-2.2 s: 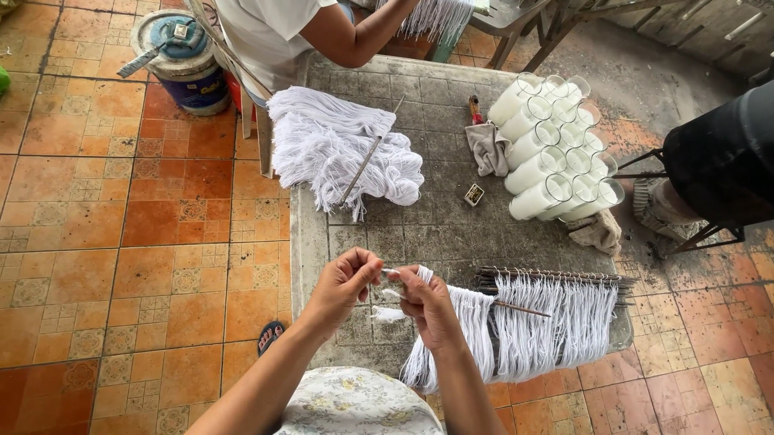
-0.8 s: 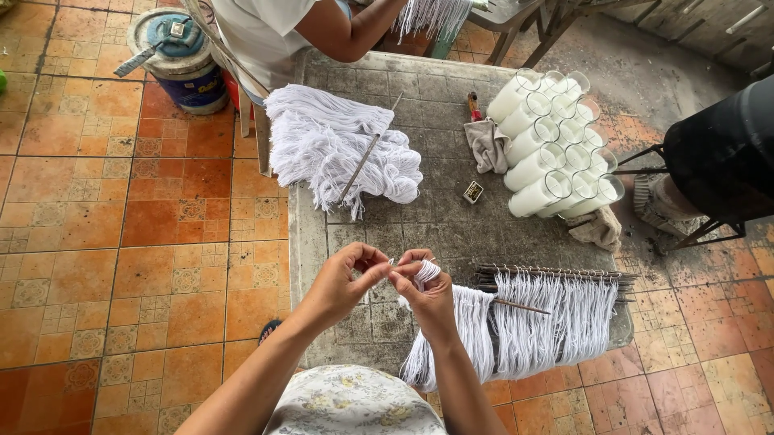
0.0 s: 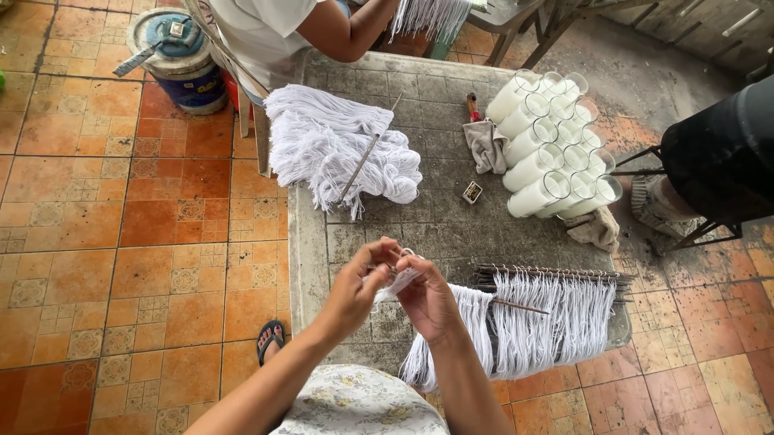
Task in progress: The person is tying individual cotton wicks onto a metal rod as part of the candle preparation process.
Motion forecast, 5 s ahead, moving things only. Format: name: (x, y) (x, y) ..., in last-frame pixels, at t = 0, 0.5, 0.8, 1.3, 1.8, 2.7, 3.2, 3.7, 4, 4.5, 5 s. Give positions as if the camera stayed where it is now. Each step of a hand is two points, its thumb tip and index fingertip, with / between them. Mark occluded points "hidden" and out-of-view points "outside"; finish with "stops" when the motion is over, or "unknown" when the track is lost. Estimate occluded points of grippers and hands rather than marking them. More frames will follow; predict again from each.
small bundle of white cotton wicks: (404, 279) (428, 283) (455, 278) (472, 308) (421, 284) (490, 259) (514, 296) (453, 277) (474, 276) (498, 279) (518, 306)
tangled white cotton wick: (397, 255) (401, 269) (403, 276) (406, 285) (372, 270) (363, 269) (357, 284) (357, 265) stops
single white cotton wick: hidden hidden hidden hidden hidden hidden hidden hidden (417, 283) (399, 275) (349, 299)
left hand: (387, 269)/(398, 252) (392, 287)/(383, 280) (431, 300)/(427, 305) (405, 295)/(404, 294) (369, 274)/(369, 265) (345, 274)/(349, 264) (330, 280)/(334, 280) (430, 274)/(445, 273) (405, 283)/(409, 299) (379, 272)/(383, 289) (316, 315)/(310, 328)
right hand: (414, 262)/(404, 271) (452, 253)/(440, 254) (487, 244)/(475, 255) (492, 295)/(471, 294) (402, 278)/(398, 278) (482, 254)/(476, 258) (542, 287)/(539, 290) (444, 267)/(438, 265) (461, 267)/(453, 264) (490, 264)/(484, 259) (525, 283)/(520, 278)

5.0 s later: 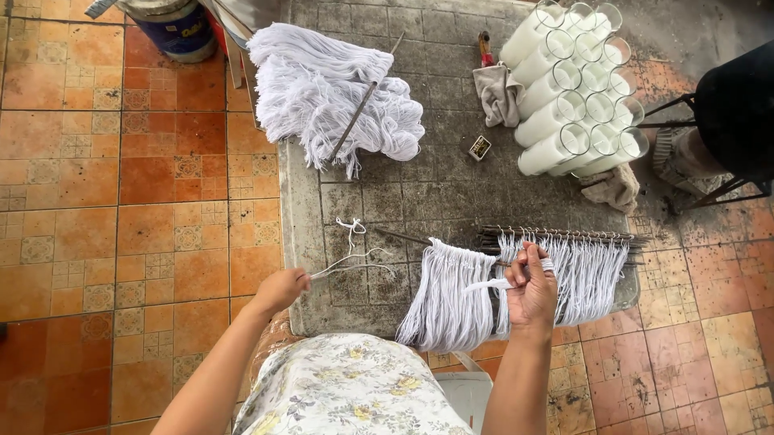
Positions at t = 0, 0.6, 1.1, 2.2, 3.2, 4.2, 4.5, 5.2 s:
small bundle of white cotton wicks: (522, 274) (494, 271) (487, 267) (435, 259) (432, 272) (426, 275) (424, 273) (415, 270)
single white cotton wick: (345, 262) (319, 270) (326, 269) (402, 277) (397, 253) (381, 272) (394, 265) (361, 302)
left hand: (310, 278)/(304, 290) (377, 257)/(373, 251) (375, 280)/(375, 264) (400, 253)/(402, 255) (396, 260)/(399, 251) (386, 256)/(383, 247) (394, 264)/(391, 254) (388, 281)/(387, 280)
right hand: (531, 249)/(526, 244) (485, 256)/(479, 252) (477, 256)/(470, 252) (411, 252)/(405, 247) (396, 268)/(392, 266) (390, 271)/(388, 267) (398, 262)/(394, 258) (387, 276)/(382, 266)

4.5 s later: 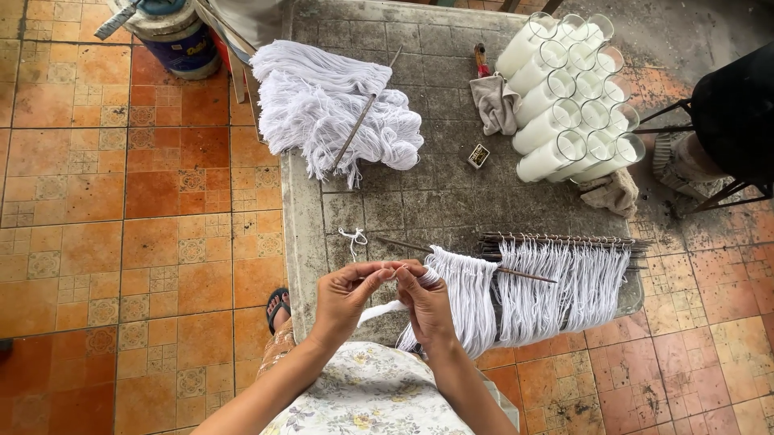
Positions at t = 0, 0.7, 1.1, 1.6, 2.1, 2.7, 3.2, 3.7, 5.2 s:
small bundle of white cotton wicks: (424, 280) (415, 278) (424, 266) (484, 253) (407, 255) (409, 260) (424, 253) (422, 254) (407, 259)
single white cotton wick: (394, 273) (363, 311) (381, 281) (388, 252) (372, 261) (345, 264) (386, 261) (392, 250) (377, 262)
left hand: (394, 271)/(391, 262) (388, 289)/(388, 288) (380, 289)/(381, 288) (318, 264)/(318, 261) (363, 257)/(365, 257) (356, 261)/(363, 256) (385, 288)/(368, 276) (383, 266)/(386, 259) (365, 246)/(357, 245)
right hand: (398, 270)/(394, 267) (388, 284)/(382, 275) (415, 256)/(408, 258) (487, 238)/(485, 241) (366, 278)/(372, 269) (376, 274)/(371, 274) (387, 256)/(393, 257) (396, 255)/(395, 259) (392, 257)/(380, 262)

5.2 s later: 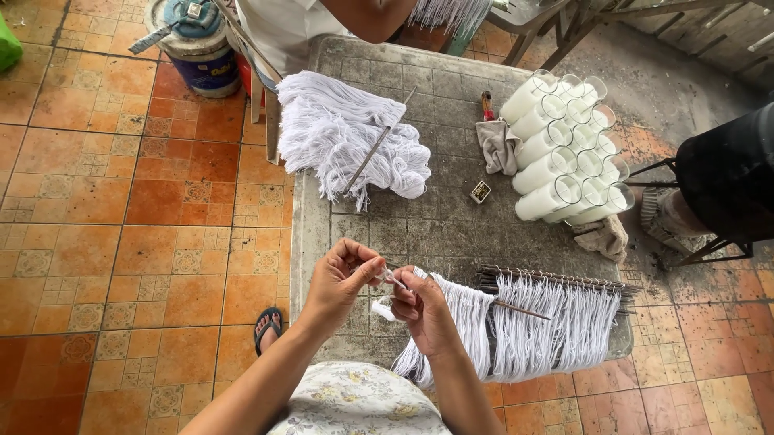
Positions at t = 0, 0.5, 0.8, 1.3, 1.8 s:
left hand: (381, 260)/(373, 259) (384, 262)/(380, 257) (381, 274)/(382, 264) (389, 270)/(396, 263) (406, 308)/(404, 319)
right hand: (404, 274)/(391, 278) (405, 274)/(396, 269) (391, 279)/(390, 278) (389, 279)/(391, 280) (457, 250)/(418, 243)

